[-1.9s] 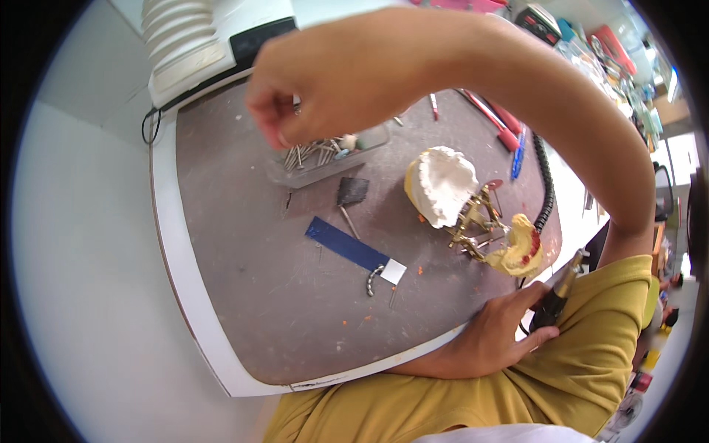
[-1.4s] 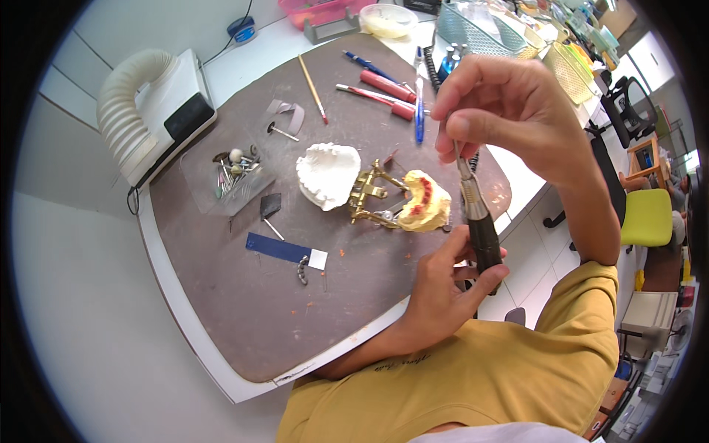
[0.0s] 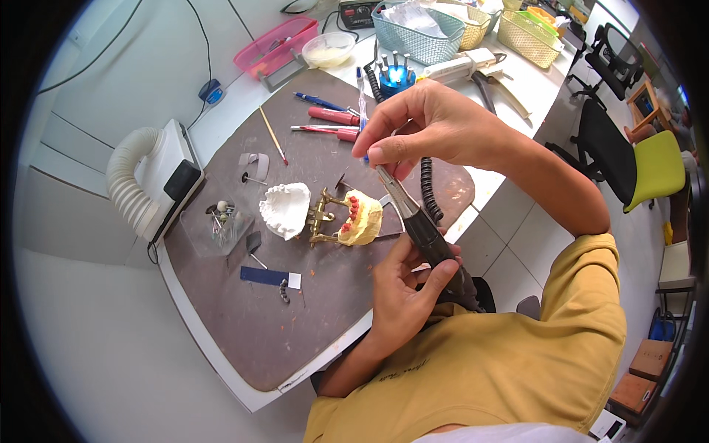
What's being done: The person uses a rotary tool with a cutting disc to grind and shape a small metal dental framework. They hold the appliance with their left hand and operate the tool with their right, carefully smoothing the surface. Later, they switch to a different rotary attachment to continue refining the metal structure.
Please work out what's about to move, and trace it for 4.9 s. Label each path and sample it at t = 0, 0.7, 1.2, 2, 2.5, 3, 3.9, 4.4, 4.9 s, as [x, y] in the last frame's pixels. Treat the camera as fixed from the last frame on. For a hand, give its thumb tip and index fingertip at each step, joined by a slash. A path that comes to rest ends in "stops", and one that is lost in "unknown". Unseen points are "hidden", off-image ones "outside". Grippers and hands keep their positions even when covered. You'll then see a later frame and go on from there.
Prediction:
black and silver rotary handpiece: [423, 230] [416, 226] [418, 225] [447, 206] [493, 247] [497, 307] [380, 142] [345, 145] [401, 158]
small blue-tipped grinding bur: [376, 165] [356, 158] [366, 156] [394, 145] [500, 290] [430, 375] hidden hidden hidden
curved metal dental framework: [284, 291] [284, 291] [284, 291] [284, 291] [284, 291] [284, 291] [275, 279] [268, 226] [255, 217]
brass articulator with white and yellow dental casts: [321, 216] [321, 216] [321, 216] [321, 216] [321, 216] [321, 216] [311, 190] [288, 175] [287, 167]
left hand: [454, 261]/[441, 232] [447, 254]/[439, 228] [446, 253]/[441, 227] [480, 240]/[468, 216] [499, 257]/[498, 224] [366, 289]/[355, 266] [279, 282]/[277, 272] [265, 222]/[270, 216] [258, 221]/[256, 212]
right hand: [371, 154]/[360, 152] [355, 149]/[365, 167] [362, 130]/[366, 153] [437, 218]/[470, 202] [584, 349]/[505, 305] [502, 352]/[467, 343] [348, 177]/[333, 134] [327, 162]/[309, 130] [349, 181]/[341, 133]

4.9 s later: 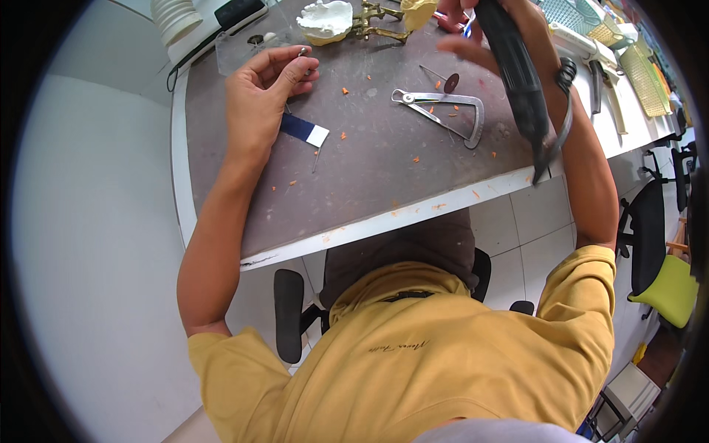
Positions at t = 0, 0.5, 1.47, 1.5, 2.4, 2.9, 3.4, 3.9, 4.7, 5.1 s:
black and silver rotary handpiece: [512, 61] [468, 111] [467, 88] [467, 84] [397, 99] [396, 101] stops
small blue-tipped grinding bur: hidden [408, 25] [427, 8] [428, 1] [323, 83] [321, 95] [316, 99] stops
curved metal dental framework: [304, 55] [284, 61] [312, 67] [311, 70] [323, 113] [322, 117] [320, 117] stops
left hand: [305, 60]/[307, 53] [298, 69]/[289, 54] [303, 70]/[311, 51] [303, 72]/[311, 53] [305, 105]/[325, 96] [303, 109]/[326, 101] [302, 108]/[323, 100] stops
right hand: [440, 53]/outside [452, 138]/[442, 75] [435, 89]/[440, 52] [433, 84]/[439, 47] [355, 116]/[342, 72] [353, 124]/[341, 83] [344, 116]/[340, 89] stops

